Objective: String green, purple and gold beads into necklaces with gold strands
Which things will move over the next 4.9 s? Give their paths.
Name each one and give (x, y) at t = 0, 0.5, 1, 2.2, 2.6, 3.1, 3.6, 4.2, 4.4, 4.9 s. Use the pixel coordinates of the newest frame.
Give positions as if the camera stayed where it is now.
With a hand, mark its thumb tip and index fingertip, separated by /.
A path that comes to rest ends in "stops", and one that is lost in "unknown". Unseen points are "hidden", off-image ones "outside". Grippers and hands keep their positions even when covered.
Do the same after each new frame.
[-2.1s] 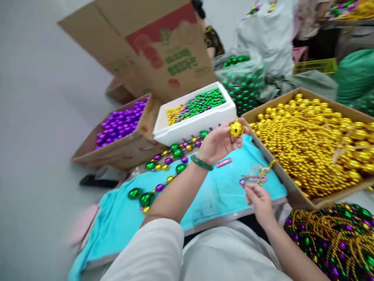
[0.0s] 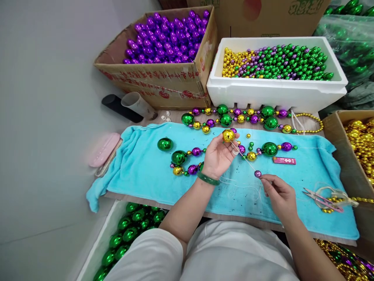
large gold bead: (228, 136) (239, 143) (246, 156) (248, 152) (252, 153) (252, 153) (269, 166) (278, 163) (277, 162) (272, 162)
small light purple bead: (258, 173) (261, 173) (272, 180) (271, 177) (272, 176) (272, 177) (274, 175) (284, 171) (283, 171) (278, 171)
long threaded beading needle: (247, 159) (253, 164) (266, 171) (263, 168) (264, 169) (264, 169) (263, 159) (272, 151) (271, 152) (264, 149)
small green bead: hidden hidden hidden hidden hidden hidden (254, 145) (254, 145) (256, 141) (260, 130)
left hand: (224, 135)/(231, 134) (239, 145)/(236, 135) (248, 157)/(245, 149) (247, 154)/(247, 146) (249, 157)/(252, 145) (250, 156)/(251, 145) (261, 165)/(265, 154) (248, 133)/(251, 135) (254, 144)/(254, 145) (257, 128)/(263, 127)
right hand: (263, 182)/(259, 181) (265, 180)/(262, 180) (274, 186)/(273, 186) (275, 183)/(271, 183) (276, 182)/(272, 182) (276, 182)/(273, 183) (278, 181)/(274, 181) (288, 177)/(284, 177) (286, 176)/(283, 176) (282, 179)/(278, 178)

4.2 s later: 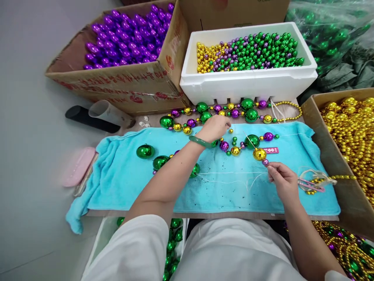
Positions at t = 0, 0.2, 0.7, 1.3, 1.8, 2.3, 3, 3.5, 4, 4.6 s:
large gold bead: (259, 155) (258, 154) (253, 155) (252, 158) (258, 157) (248, 158) (243, 158) (243, 160) (257, 157) (253, 156)
small light purple bead: (265, 162) (264, 163) (259, 163) (258, 165) (264, 165) (255, 166) (249, 165) (248, 167) (259, 165) (258, 165)
long threaded beading needle: (252, 144) (252, 145) (244, 143) (247, 153) (252, 148) (240, 150) (234, 148) (238, 153) (254, 148) (249, 148)
small green bead: (235, 140) (235, 136) (234, 125) (243, 146) (254, 150) (242, 151) (236, 150) (238, 152) (254, 149) (248, 148)
large purple bead: (214, 130) (214, 130) (214, 130) (214, 130) (214, 130) (214, 123) (220, 136) (231, 143) (251, 140) (244, 139)
small gold bead: (231, 131) (231, 131) (231, 131) (231, 131) (231, 131) (231, 131) (231, 131) (231, 131) (232, 128) (233, 123)
left hand: (228, 129)/(232, 130) (237, 140)/(236, 140) (232, 123)/(238, 122) (240, 149)/(244, 144) (201, 130)/(202, 128) (215, 122)/(214, 121) (221, 137)/(221, 131) (232, 148)/(232, 138) (230, 131)/(232, 129) (232, 124)/(236, 121)
right hand: (269, 168)/(266, 168) (267, 167)/(265, 167) (263, 170)/(260, 170) (261, 173)/(258, 172) (264, 171)/(263, 172) (256, 171)/(255, 173) (251, 172)/(250, 173) (250, 172)/(250, 173) (260, 168)/(260, 169) (261, 170)/(261, 171)

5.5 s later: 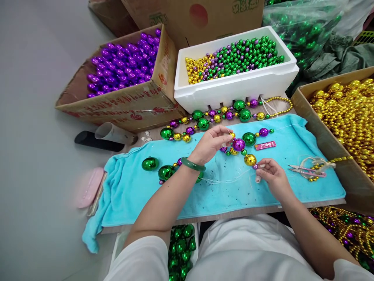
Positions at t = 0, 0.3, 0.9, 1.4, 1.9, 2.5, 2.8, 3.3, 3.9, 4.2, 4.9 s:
large gold bead: (250, 160) (248, 177) (244, 184) stops
small light purple bead: (255, 166) (249, 184) (235, 183) stops
long threaded beading needle: (244, 152) (243, 151) hidden hidden (233, 162) (239, 159) (249, 162) (253, 128) (252, 140) (247, 142) (245, 146)
small green bead: (244, 152) (247, 172) (249, 176) (251, 180) stops
large purple bead: (238, 144) (246, 167) (246, 167) (254, 174) stops
small gold bead: (233, 135) (244, 159) (253, 167) (261, 167) stops
extra-large green bead: (150, 164) (150, 164) (150, 164) (147, 166) (187, 139) (210, 139) (236, 149) (265, 150) (261, 152) (258, 154) (255, 155)
small light purple bead: hidden hidden hidden hidden (238, 146) (238, 146) (238, 141) (238, 133) (237, 125) (231, 122) (233, 131)
left hand: (233, 137)/(232, 134) (245, 141)/(243, 144) (201, 123)/(203, 117) (158, 161)/(151, 160) (174, 125)/(192, 132) (204, 132)/(206, 132) (243, 152)/(236, 139) (235, 144)/(236, 141) (238, 128)/(240, 126) (231, 123)/(232, 123) (235, 137)/(232, 127)
right hand: (257, 170)/(260, 165) (259, 170)/(258, 163) (256, 160)/(256, 161) (264, 163)/(263, 158) (248, 175)/(246, 176) (253, 173)/(251, 175) (254, 168)/(253, 170) (270, 161)/(270, 163) (268, 162)/(267, 165) (266, 164)/(265, 167) (263, 166)/(262, 168)

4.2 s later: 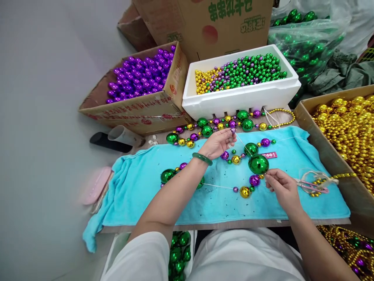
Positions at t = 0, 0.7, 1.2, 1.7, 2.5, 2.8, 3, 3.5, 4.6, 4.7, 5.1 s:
long threaded beading needle: (248, 151) (246, 155) (244, 149) (232, 161) (239, 157) (243, 160) (249, 158) (254, 156) (251, 159) (252, 160) (270, 147)
large purple bead: (254, 180) (254, 180) (254, 180) (254, 180) (254, 180) (254, 180) (254, 180) (254, 180) (254, 180) (254, 180) (262, 191)
extra-large green bead: (258, 165) (255, 166) (256, 165) (244, 173) (250, 173) (251, 170) (256, 167) (263, 168) (259, 170) (260, 170) (276, 191)
small light purple bead: (233, 131) (235, 140) (248, 154) (235, 161) (242, 162) (243, 160) (248, 157) (254, 156) (250, 159) (251, 159) hidden
large gold bead: (191, 144) (191, 144) (201, 145) (217, 146) (228, 147) (239, 153) (242, 149) (248, 148) (245, 152) (246, 152) (266, 167)
small green bead: (234, 151) (234, 151) (234, 151) (234, 151) hidden hidden hidden (236, 143) (239, 144) (241, 144) (267, 159)
left hand: (233, 133)/(234, 132) (236, 147)/(234, 137) (196, 148)/(192, 146) (215, 143)/(213, 141) (241, 156)/(229, 137) (243, 148)/(244, 143) (235, 136)/(240, 139) (236, 145)/(240, 142) (241, 147)/(239, 138) (242, 145)/(239, 141) (277, 138)/(274, 140)
right hand: (266, 175)/(265, 178) (263, 176)/(262, 178) (262, 176)/(262, 178) (254, 184)/(253, 187) (256, 181)/(257, 184) (258, 179)/(258, 180) (263, 176)/(263, 177) (270, 177)/(270, 179) (266, 178)/(268, 173) (265, 180)/(268, 173) (285, 166)/(281, 157)

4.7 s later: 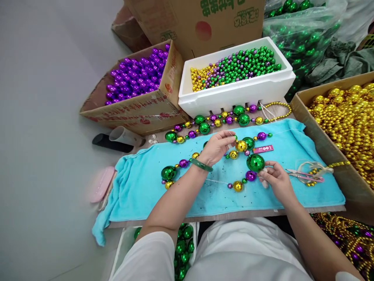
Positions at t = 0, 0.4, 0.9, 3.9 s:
long threaded beading needle: (247, 153) (259, 138) (268, 108) hidden
large purple bead: (251, 176) (253, 178) (172, 196) (172, 196)
extra-large green bead: (255, 163) (262, 182) (253, 219) hidden
large gold bead: (241, 146) (257, 161) (261, 179) (187, 175)
small green bead: (236, 138) (256, 149) (264, 162) (197, 169)
partly strung bead necklace: (195, 156) (195, 156) (195, 156) (171, 166)
left hand: (236, 138)/(234, 135) (265, 129)/(262, 130) (263, 98)/(268, 89) (188, 182)/(184, 177)
right hand: (261, 172)/(264, 165) (277, 157)/(274, 149) (263, 146)/(265, 147) (330, 89)/(323, 92)

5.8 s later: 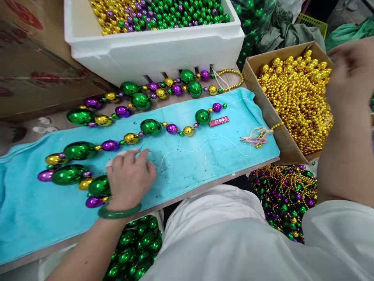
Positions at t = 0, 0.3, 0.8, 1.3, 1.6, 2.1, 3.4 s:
extra-large green bead: (99, 187) (107, 187) stops
pink thread snips with loop: (254, 140) (254, 140) (254, 140) (254, 140) (255, 136) (241, 154) (244, 138)
left hand: (150, 163)/(148, 151) (210, 145)/(215, 140) (217, 138)/(217, 138) (145, 157)/(145, 153) (184, 154)/(185, 144) (240, 150)/(239, 155) unknown

